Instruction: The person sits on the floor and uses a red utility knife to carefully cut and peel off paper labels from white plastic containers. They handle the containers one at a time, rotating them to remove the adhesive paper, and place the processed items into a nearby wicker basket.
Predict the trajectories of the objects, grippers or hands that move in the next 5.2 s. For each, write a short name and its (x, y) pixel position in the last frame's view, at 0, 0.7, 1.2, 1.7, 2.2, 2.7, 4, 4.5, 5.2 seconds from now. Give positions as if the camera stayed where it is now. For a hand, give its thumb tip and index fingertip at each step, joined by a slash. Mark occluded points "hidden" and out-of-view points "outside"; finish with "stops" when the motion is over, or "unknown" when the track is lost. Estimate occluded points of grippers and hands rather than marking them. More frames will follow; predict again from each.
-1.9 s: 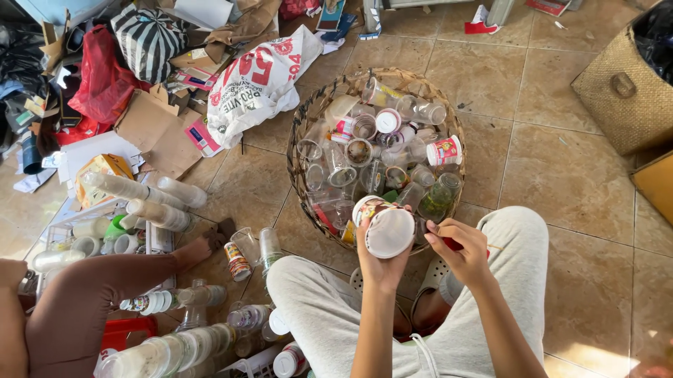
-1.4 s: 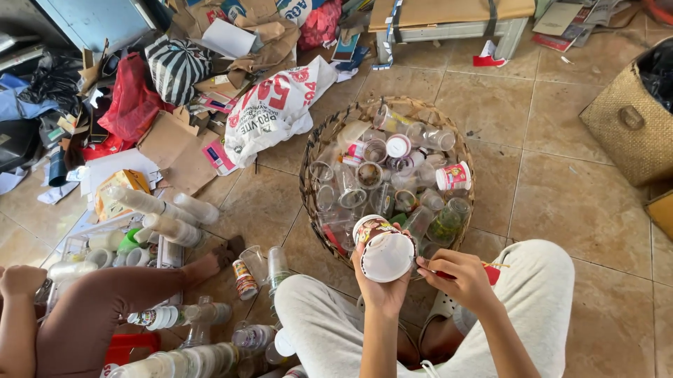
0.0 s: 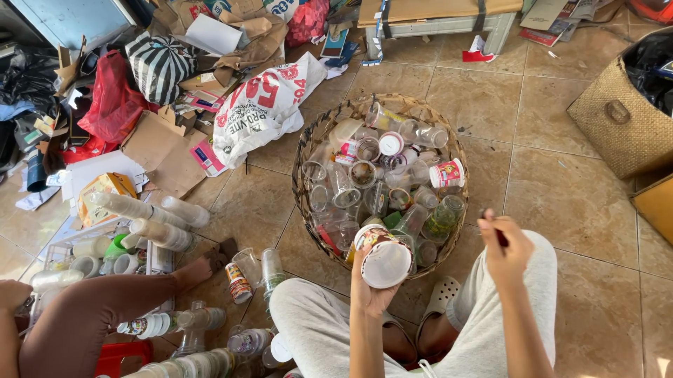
white plastic cup with brown label: (383, 257) (349, 251) (354, 253) (362, 252) stops
red utility knife: (498, 234) (415, 271) (417, 272) (422, 277) (419, 277) (420, 274) (425, 271) (464, 249) (424, 269)
left hand: (364, 248)/(385, 240) (320, 248)/(342, 228) (325, 249)/(346, 232) (331, 246)/(353, 233) (335, 241)/(356, 233) (336, 241)/(358, 236) (343, 235)/(362, 230) stops
right hand: (481, 222)/(482, 224) (394, 273)/(396, 272) (398, 269)/(399, 273) (403, 274)/(404, 277) (402, 271)/(400, 272) (407, 258)/(405, 261) (409, 265)/(404, 265) (442, 240)/(445, 244) (405, 264)/(401, 264)

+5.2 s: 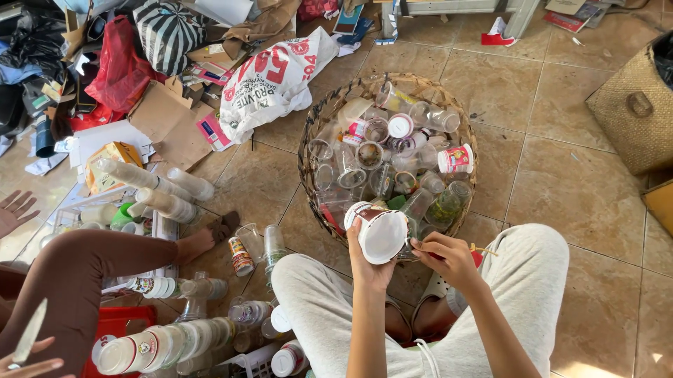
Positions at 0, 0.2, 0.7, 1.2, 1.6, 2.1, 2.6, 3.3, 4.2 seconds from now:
red utility knife: (435, 255) (434, 256) (438, 254) (433, 254) (427, 265) (434, 256) (434, 256) (429, 262) (449, 247)
left hand: (355, 217)/(374, 215) (356, 214)/(374, 214) (359, 215)/(379, 218) (356, 231)/(377, 218) (348, 226)/(373, 210) (357, 218)/(374, 219) (353, 216)/(374, 219) (347, 221)/(370, 220) (345, 225)/(362, 220)
right hand: (416, 249)/(413, 249) (417, 249)/(412, 248) (419, 248)/(419, 248) (411, 255)/(409, 250) (407, 268)/(413, 263) (416, 246)/(414, 245) (416, 245)/(411, 243) (411, 257)/(413, 257) (425, 240)/(430, 246)

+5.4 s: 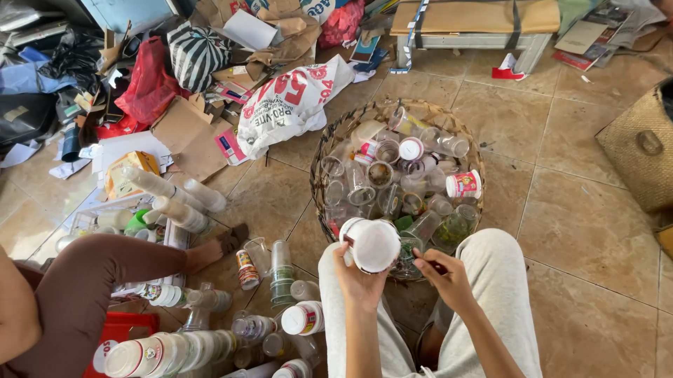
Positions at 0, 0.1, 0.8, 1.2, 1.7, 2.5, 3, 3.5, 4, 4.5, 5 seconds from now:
white plastic cup with brown label: (371, 245) (368, 247) (381, 252) (383, 252) (378, 248) (389, 261) (382, 252) (392, 253) (375, 255) (386, 256) (391, 263)
red utility knife: (436, 267) (431, 273) (431, 284) (437, 280) (441, 280) (484, 248) (441, 283) (444, 282) (497, 257) (441, 288) (509, 246)
left hand: (343, 247)/(366, 235) (342, 246)/(367, 235) (357, 245)/(379, 232) (361, 244)/(379, 233) (353, 240)/(373, 235) (363, 248)/(382, 241) (357, 242)/(379, 230) (370, 251)/(378, 238) (350, 248)/(365, 239) (361, 253)/(378, 242) (368, 258)/(386, 247)
right hand: (416, 265)/(422, 273) (411, 274)/(415, 279) (409, 282)/(414, 276) (414, 275)/(420, 274) (418, 272)/(416, 274) (469, 238)/(466, 243) (420, 278)/(422, 282) (423, 274)/(425, 279) (484, 249)/(481, 249) (420, 282)/(420, 283) (495, 232)/(492, 233)

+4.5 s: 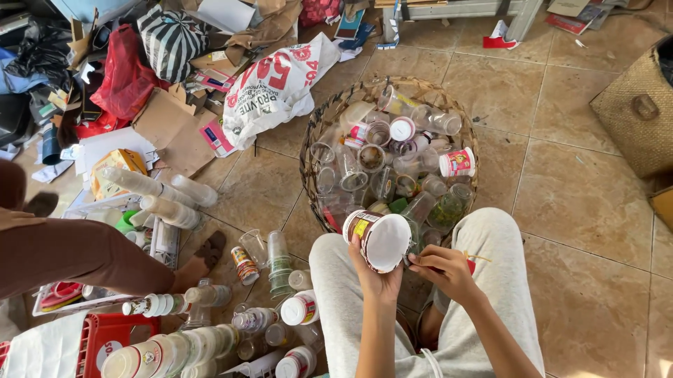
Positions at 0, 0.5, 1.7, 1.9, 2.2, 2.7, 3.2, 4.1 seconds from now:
white plastic cup with brown label: (377, 239) (382, 246) (368, 235) (372, 236) (395, 238) (403, 240) stops
red utility knife: (433, 269) (501, 223) (489, 236) (446, 258) (425, 271) (427, 274) (472, 235) (442, 253)
left hand: (352, 237)/(369, 225) (358, 242)/(377, 230) (338, 226)/(360, 219) (343, 218)/(365, 208) (366, 221)/(396, 215) (396, 237)/(402, 229) (410, 248)/(392, 231) (407, 234)/(395, 229)
right hand: (412, 263)/(412, 265) (487, 210)/(484, 211) (474, 228)/(471, 229) (424, 252)/(426, 257) (403, 263)/(400, 263) (405, 271)/(413, 270) (454, 226)/(453, 232) (419, 239)/(421, 246)

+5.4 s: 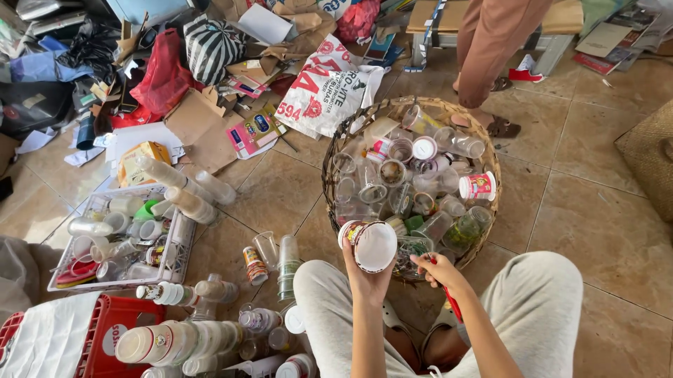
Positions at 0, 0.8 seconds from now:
white plastic cup with brown label: (369, 245) (389, 250)
red utility knife: (448, 294) (430, 272)
left hand: (343, 237)/(365, 232) (372, 241)/(385, 237)
right hand: (413, 255)/(419, 261) (408, 265)/(401, 254)

